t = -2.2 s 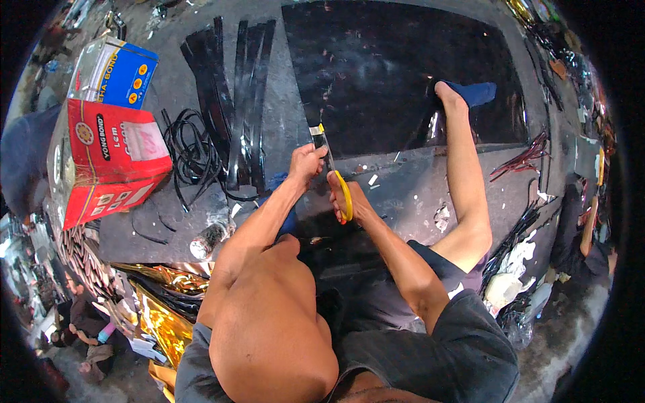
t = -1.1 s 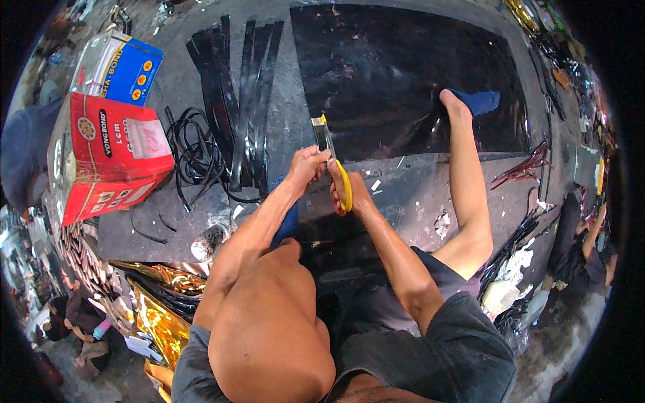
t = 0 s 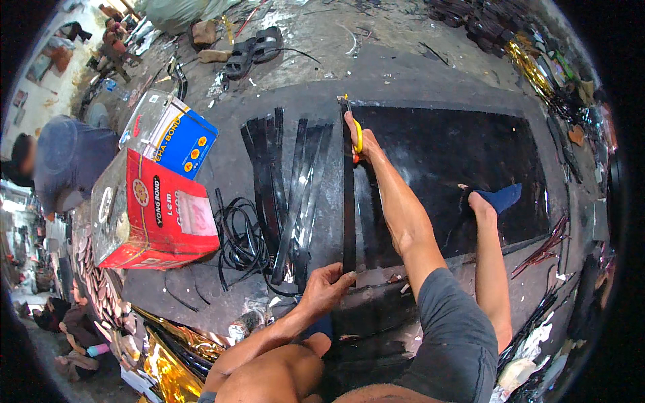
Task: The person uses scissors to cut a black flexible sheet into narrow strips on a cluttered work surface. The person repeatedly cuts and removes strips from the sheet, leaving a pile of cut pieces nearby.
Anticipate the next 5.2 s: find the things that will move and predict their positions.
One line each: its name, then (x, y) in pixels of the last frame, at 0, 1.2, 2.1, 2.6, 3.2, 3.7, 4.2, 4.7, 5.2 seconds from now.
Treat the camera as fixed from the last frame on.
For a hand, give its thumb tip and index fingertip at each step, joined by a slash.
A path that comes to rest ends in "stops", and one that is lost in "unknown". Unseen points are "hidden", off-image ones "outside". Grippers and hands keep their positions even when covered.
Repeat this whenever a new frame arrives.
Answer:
scissors with yellow and orange handles: (355, 131) (432, 317) (412, 336) (388, 316) (349, 324) (330, 321) (331, 309) (328, 307) (325, 300)
large glossy black sheet: (448, 181) (467, 190) (452, 193) (406, 194) (391, 197) (394, 197) (398, 196) (396, 190) (396, 188)
left hand: (354, 273)/(348, 284) (304, 201)/(299, 181) (372, 191)/(365, 197) (314, 221)/(299, 216) (314, 242)/(309, 253) (317, 240)/(312, 251) (317, 240)/(314, 252) (321, 262)/(317, 270) (319, 262)/(312, 270)
right hand: (347, 114)/(354, 144) (448, 321)/(413, 337) (431, 343)/(390, 353) (399, 317)/(375, 334) (363, 316)/(343, 344) (339, 310)/(325, 340) (338, 300)/(330, 326) (327, 303)/(328, 328) (324, 296)/(324, 321)

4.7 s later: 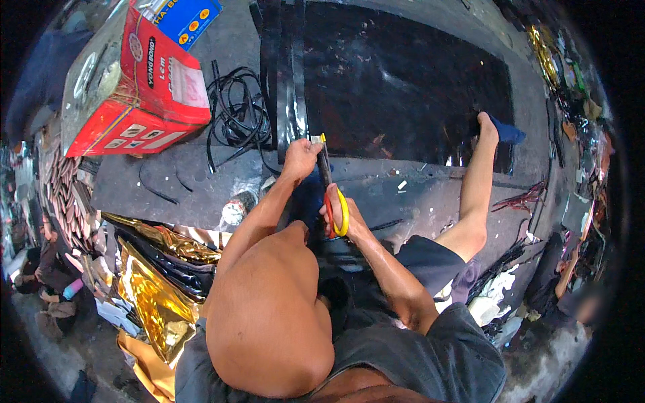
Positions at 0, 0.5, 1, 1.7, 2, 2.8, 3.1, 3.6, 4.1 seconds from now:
scissors with yellow and orange handles: (331, 189) (328, 181) (328, 175) (326, 156) (323, 121) (322, 16) (332, 9) (363, 148) (349, 212)
large glossy black sheet: (408, 87) (407, 85) (409, 85) (410, 85) (410, 84) (420, 77) (426, 82) (414, 85) (414, 95)
narrow black strip: hidden hidden hidden hidden (312, 110) (307, 66) (305, 73) hidden hidden
left hand: (320, 144)/(315, 154) (319, 143)/(310, 152) (319, 142)/(310, 153) (319, 143)/(313, 154) (320, 139)/(314, 152) (310, 153)/(301, 170) (283, 153)/(267, 133) (328, 130)/(311, 120) (325, 123)/(321, 129)
right hand: (333, 183)/(326, 216) (330, 174)/(323, 207) (331, 167)/(322, 202) (327, 146)/(321, 181) (323, 101)/(319, 134) outside/(313, 28) outside/(325, 25) (381, 141)/(351, 171) (367, 205)/(338, 238)

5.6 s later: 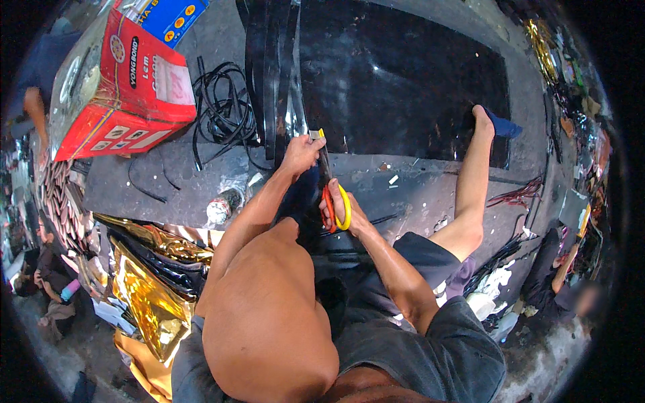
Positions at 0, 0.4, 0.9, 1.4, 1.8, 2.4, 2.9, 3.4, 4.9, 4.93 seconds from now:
scissors with yellow and orange handles: (331, 187) (329, 182) (328, 182) (326, 172) (321, 149) (319, 98) (317, 32) (314, 11) (336, 205) (337, 204)
large glossy black sheet: (405, 83) (404, 83) (406, 81) (405, 79) (405, 77) (408, 77) (415, 71) (418, 66) (410, 93) (410, 92)
narrow black strip: hidden hidden hidden hidden hidden (308, 100) (304, 69) (298, 62) hidden hidden
left hand: (324, 140)/(318, 149) (317, 142)/(309, 151) (319, 142)/(315, 148) (319, 140)/(313, 149) (316, 135)/(317, 144) (317, 141)/(311, 148) (306, 147)/(309, 155) (299, 156)/(298, 166) (326, 126)/(322, 134) (326, 126)/(322, 134)
right hand: (335, 178)/(325, 208) (328, 176)/(323, 206) (326, 174)/(322, 206) (327, 161)/(322, 196) (321, 134)/(316, 171) (318, 80)/(315, 111) (315, 17)/(312, 48) outside/(308, 28) (351, 196)/(326, 228) (352, 194)/(326, 225)

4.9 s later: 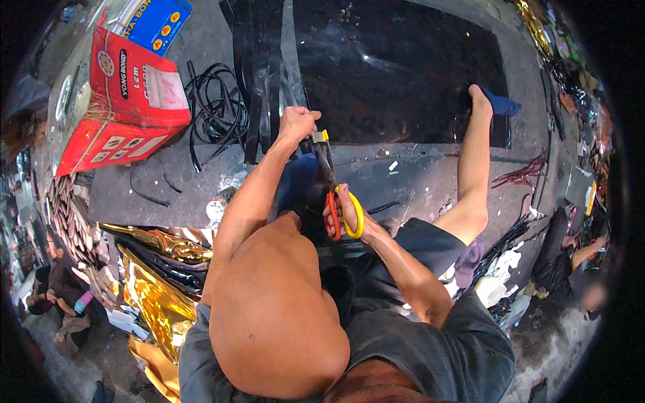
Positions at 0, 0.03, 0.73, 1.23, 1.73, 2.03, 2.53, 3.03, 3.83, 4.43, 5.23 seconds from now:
scissors with yellow and orange handles: (335, 191) (336, 190) (335, 173) (333, 169) (330, 160) (325, 128) (313, 35) (311, 6) (349, 85) (349, 199) (349, 177)
large glossy black sheet: (401, 74) (401, 73) (402, 69) (399, 67) (398, 63) (398, 60) (396, 52) (401, 43) (407, 62) (407, 73) (407, 70)
narrow black strip: hidden hidden hidden hidden hidden (313, 106) (303, 69) (297, 55) (265, 69) stops
left hand: (319, 114)/(316, 122) (319, 114)/(315, 122) (324, 131)/(319, 141) (323, 132)/(317, 142) (322, 132)/(318, 141) (321, 130)/(317, 142) (316, 138)/(314, 148) (307, 146)/(309, 153) (324, 115)/(308, 108) (329, 116)/(321, 126) (337, 129)/(331, 141)
right hand: (348, 181)/(326, 215) (349, 179)/(327, 213) (335, 165)/(332, 196) (330, 163)/(330, 194) (332, 149)/(327, 184) (325, 112)/(320, 150) (305, 19)/(309, 44) outside/(306, 18) (363, 71)/(341, 103) (361, 192)/(342, 224) (353, 168)/(344, 199)

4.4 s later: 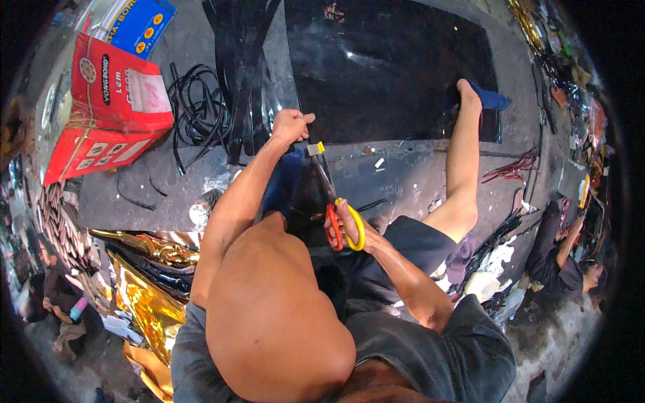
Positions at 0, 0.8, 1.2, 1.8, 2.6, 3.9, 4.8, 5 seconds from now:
scissors with yellow and orange handles: (335, 201) (334, 179) (332, 174) (329, 173) (312, 63) (356, 107) (342, 186) (342, 180)
large glossy black sheet: (393, 71) (393, 68) (393, 69) (391, 69) (393, 56) (399, 65) (398, 71) (398, 72)
narrow black strip: hidden hidden hidden hidden (301, 79) (193, 45) stops
left hand: (313, 117)/(305, 127) (322, 130)/(316, 142) (316, 138)/(309, 148) (318, 137)/(312, 147) (318, 134)/(312, 144) (314, 114)/(299, 110) (321, 115)/(317, 122) (322, 114)/(316, 123)
right hand: (347, 195)/(329, 227) (338, 170)/(330, 201) (329, 169)/(328, 197) (326, 168)/(327, 200) (307, 46)/(309, 71) (372, 96)/(348, 129) (353, 178)/(334, 210) (350, 171)/(335, 203)

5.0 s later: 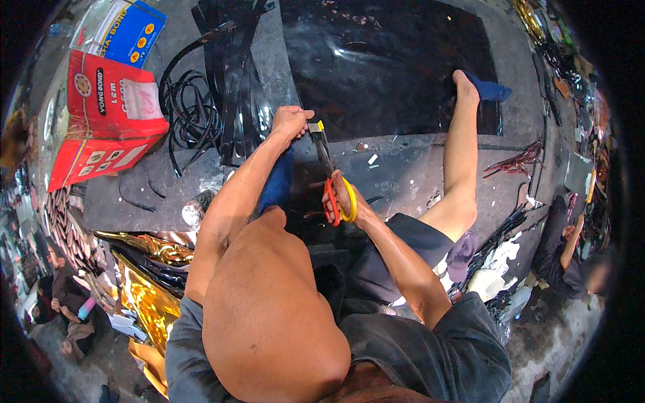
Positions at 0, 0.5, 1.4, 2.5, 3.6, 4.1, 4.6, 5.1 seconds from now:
scissors with yellow and orange handles: (333, 178) (333, 174) (327, 160) outside (340, 186) (343, 173) (338, 167) (335, 161)
large glossy black sheet: (391, 66) (392, 66) (389, 62) (398, 52) (397, 66) (399, 65) (398, 65) (395, 59)
left hand: (313, 113)/(307, 121) (319, 133)/(316, 141) (317, 134)/(314, 141) (279, 148)/(271, 156) (321, 116)/(318, 124) (332, 126)/(328, 134) (326, 133)/(323, 139) (326, 128)/(322, 135)
right hand: (340, 169)/(327, 202) (331, 168)/(330, 199) (323, 150)/(327, 185) outside/(297, 12) (347, 178)/(335, 209) (342, 165)/(340, 196) (336, 164)/(335, 192) (331, 156)/(335, 189)

